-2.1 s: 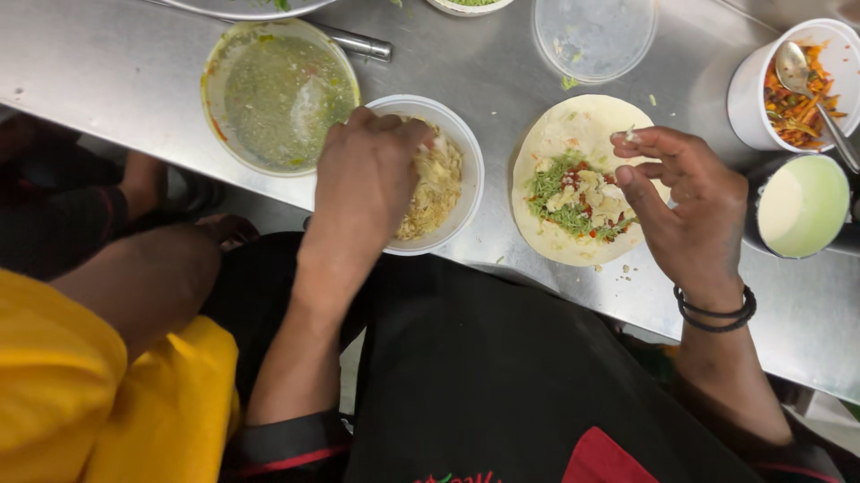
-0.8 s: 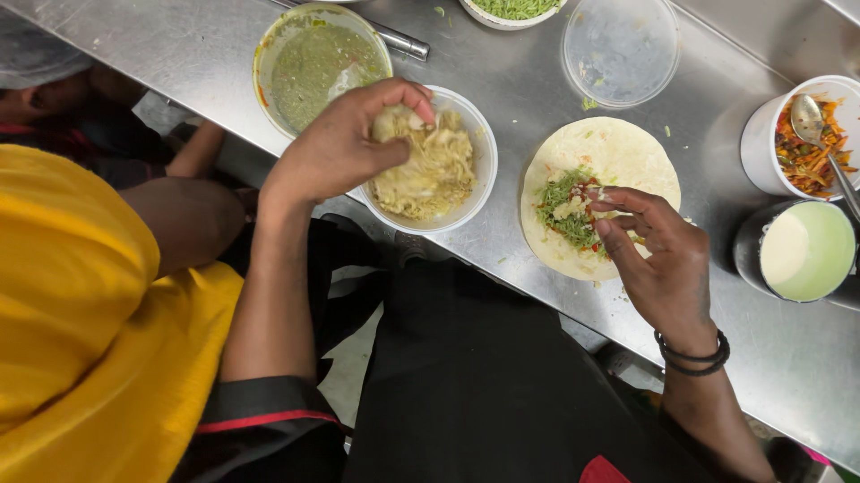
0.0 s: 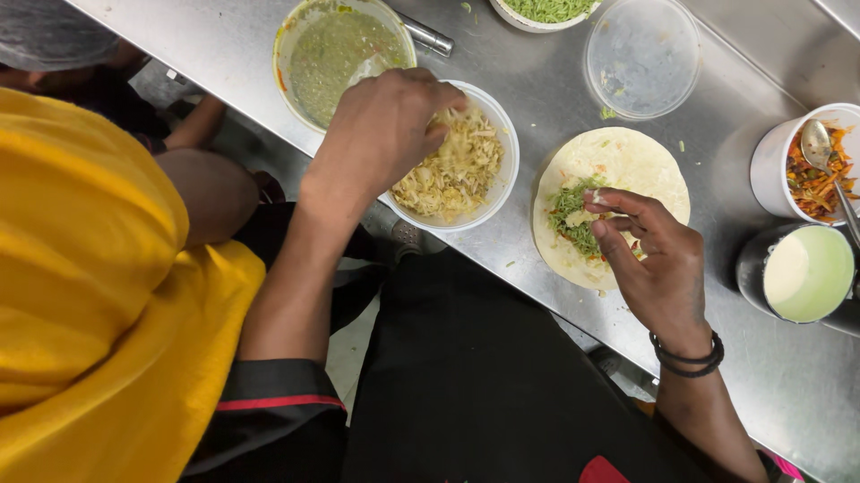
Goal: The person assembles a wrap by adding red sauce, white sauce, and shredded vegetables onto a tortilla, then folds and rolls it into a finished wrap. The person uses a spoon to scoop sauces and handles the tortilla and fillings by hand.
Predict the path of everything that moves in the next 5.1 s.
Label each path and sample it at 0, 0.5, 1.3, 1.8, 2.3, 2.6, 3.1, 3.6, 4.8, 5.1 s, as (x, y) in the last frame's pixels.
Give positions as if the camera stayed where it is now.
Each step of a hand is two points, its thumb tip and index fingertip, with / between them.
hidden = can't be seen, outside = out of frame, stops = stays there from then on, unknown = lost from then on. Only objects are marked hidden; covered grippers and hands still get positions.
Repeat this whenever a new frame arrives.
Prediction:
flour tortilla with fillings: (610, 208) (610, 208) (610, 208) (620, 210) (613, 220) (613, 222) (585, 222) (607, 220) (621, 205) (621, 204)
white tub of shredded lettuce: (446, 156) (442, 158) (511, 124) (659, 110) stops
left hand: (441, 131)/(455, 107) (391, 166)/(397, 136) (460, 182)/(452, 146) (574, 191)/(590, 165) (565, 192)/(591, 172) (562, 188)/(591, 172) (539, 179)/(577, 169) (548, 179)/(590, 163) (556, 189)/(594, 164) (556, 191)/(595, 165)
right hand: (595, 226)/(597, 197) (593, 231)/(596, 204) (691, 260)/(704, 249) (672, 237)/(685, 221) (680, 237)/(679, 220) (673, 241)/(681, 210) (653, 238)/(659, 198) (655, 237)/(673, 202) (671, 247)/(673, 235) (670, 247)/(674, 234)

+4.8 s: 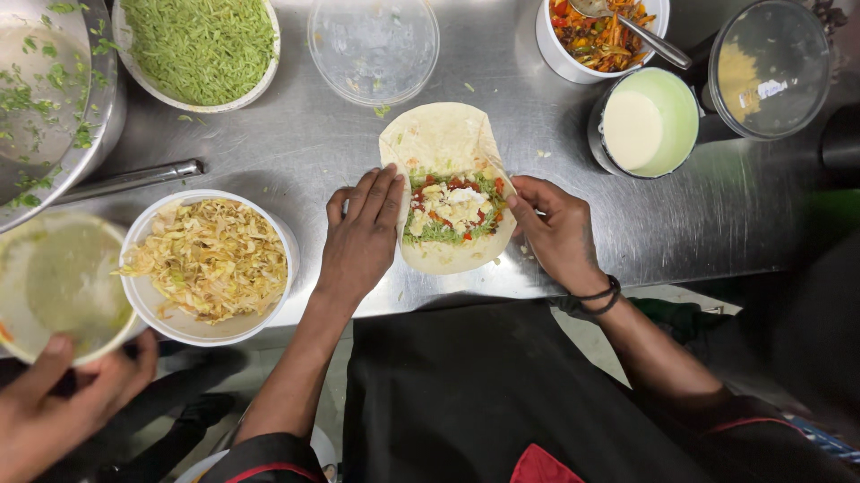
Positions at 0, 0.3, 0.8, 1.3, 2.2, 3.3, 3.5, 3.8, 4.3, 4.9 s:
left hand: (386, 221)/(395, 179) (388, 221)/(397, 179) (390, 221)/(399, 179) (398, 239)/(402, 195) (420, 261)/(412, 197) (429, 262)/(415, 245) (429, 259)/(413, 247) (430, 256)/(415, 246) (438, 261)/(450, 201) (424, 251)/(463, 220)
right hand: (509, 199)/(507, 182) (506, 200)/(506, 182) (509, 203)/(497, 180) (506, 220)/(491, 173) (504, 254)/(492, 169) (496, 244)/(491, 178) (496, 244)/(489, 175) (500, 249)/(480, 195) (503, 244)/(470, 209) (498, 258)/(472, 194)

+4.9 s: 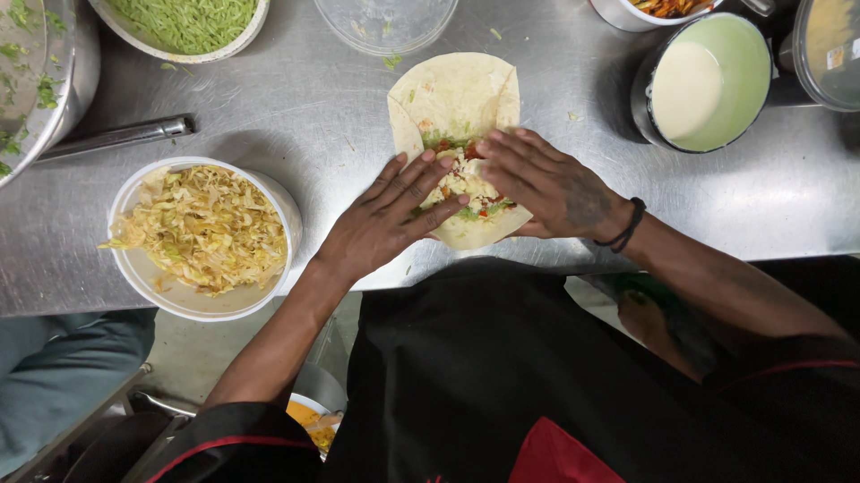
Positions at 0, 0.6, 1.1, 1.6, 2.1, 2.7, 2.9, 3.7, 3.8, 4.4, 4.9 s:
left hand: (424, 225)/(467, 196) (436, 240)/(419, 161) (431, 238)/(429, 162) (435, 236)/(457, 171) (444, 234)/(462, 166) (461, 220)/(463, 158) (480, 236)/(472, 149) (494, 211)/(492, 162) (492, 211)/(491, 162) (490, 205)/(491, 169) (488, 200)/(490, 166)
right hand: (503, 237)/(480, 167) (498, 231)/(527, 130) (506, 226)/(513, 135) (499, 226)/(492, 142) (496, 224)/(483, 151) (501, 191)/(489, 148) (505, 188)/(490, 151) (506, 185)/(492, 157) (507, 185)/(493, 159) (500, 192)/(520, 134) (497, 201)/(528, 130)

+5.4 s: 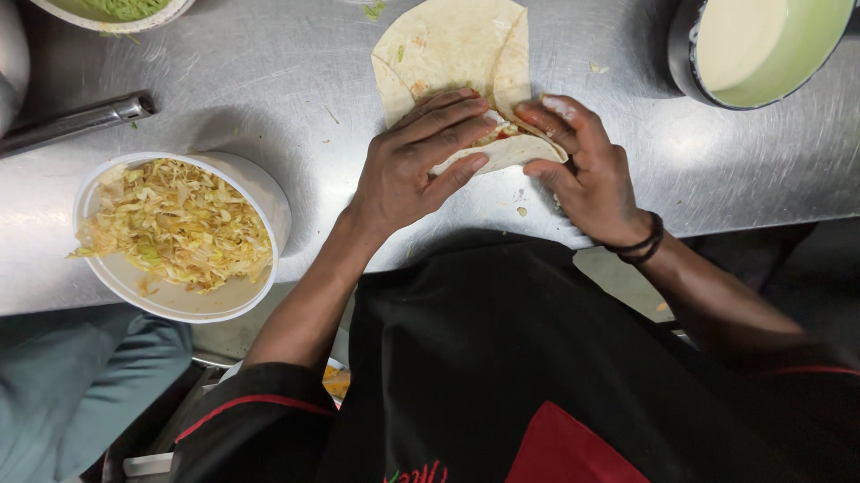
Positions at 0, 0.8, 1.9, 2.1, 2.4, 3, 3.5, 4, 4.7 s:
flour tortilla with fillings: (461, 86) (466, 96) (459, 114) (465, 113) (466, 112) (449, 105) (456, 99) (447, 101) (442, 100)
left hand: (488, 161)/(490, 126) (487, 205)/(483, 109) (454, 178)/(463, 146) (527, 142)/(529, 140) (538, 135)/(532, 131) (539, 124)/(541, 117) (550, 109)/(562, 103) (379, 192)/(383, 169) (385, 210)/(399, 181)
right hand: (521, 169)/(552, 95) (533, 188)/(559, 95) (544, 164)/(537, 145) (537, 165)/(538, 152) (533, 163)/(540, 155) (517, 174)/(533, 166) (517, 169)/(531, 162) (512, 167)/(518, 158) (523, 190)/(507, 158)

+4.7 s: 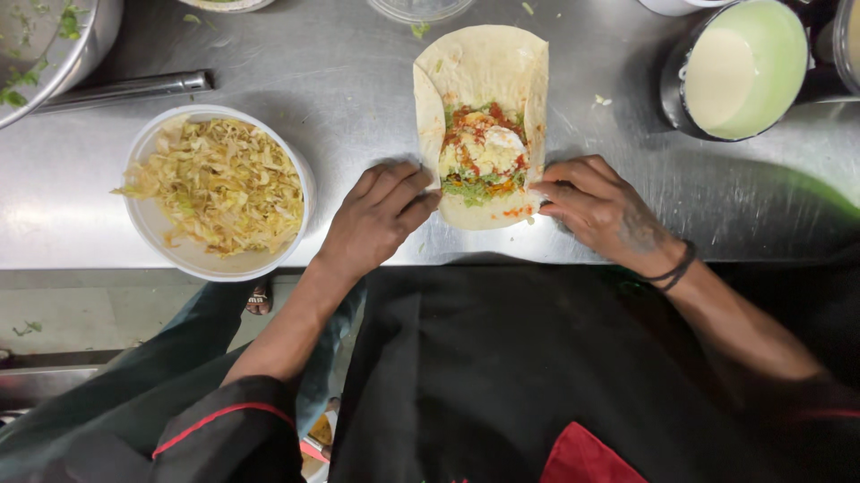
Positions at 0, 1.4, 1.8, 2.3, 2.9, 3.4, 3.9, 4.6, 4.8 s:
left hand: (414, 219)/(433, 194) (424, 215)/(432, 200) (420, 215)/(433, 196) (436, 206)/(431, 198) (440, 208)/(431, 194) (448, 204)/(439, 193) (470, 202)/(457, 161) (481, 207)/(486, 137) (482, 205)/(488, 139)
right hand: (545, 219)/(535, 187) (550, 207)/(531, 195) (548, 207)/(529, 191) (537, 194)/(536, 184) (529, 202)/(539, 184) (535, 183)/(538, 175) (539, 177)/(541, 164) (522, 183)/(539, 161) (503, 198)/(535, 137)

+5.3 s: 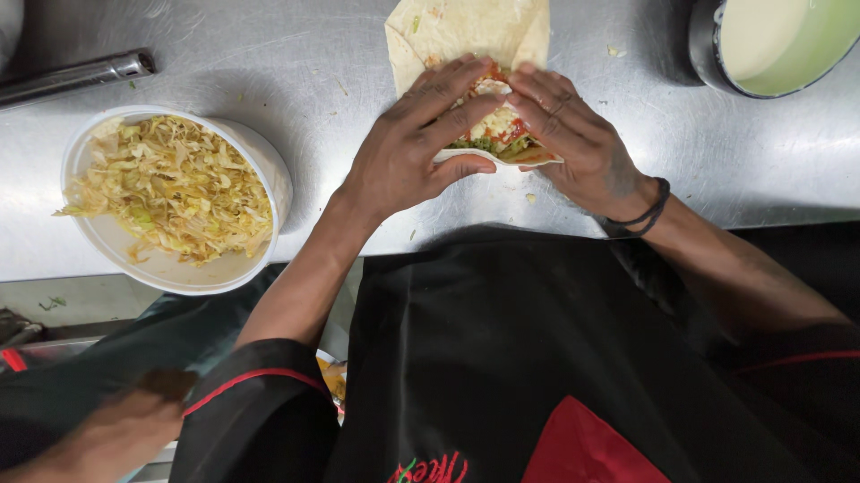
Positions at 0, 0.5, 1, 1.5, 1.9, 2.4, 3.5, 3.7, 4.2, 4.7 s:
flour tortilla with fillings: (473, 75) (478, 73) (484, 75) (488, 84) (488, 89) (490, 91) (491, 88) (489, 90) (481, 90) (473, 84)
left hand: (495, 175)/(499, 96) (500, 163)/(498, 100) (497, 124)/(498, 87) (501, 109)/(509, 83) (500, 109)/(516, 84) (498, 102)/(506, 83) (499, 160)/(499, 83) (504, 159)/(496, 86) (508, 155)/(490, 84) (501, 166)/(485, 79)
right hand: (512, 160)/(509, 95) (528, 144)/(516, 94) (544, 109)/(513, 101) (540, 103)/(523, 118) (534, 103)/(529, 106) (500, 155)/(511, 98) (501, 173)/(516, 77) (502, 174)/(507, 93) (493, 159)/(511, 87) (483, 141)/(502, 83)

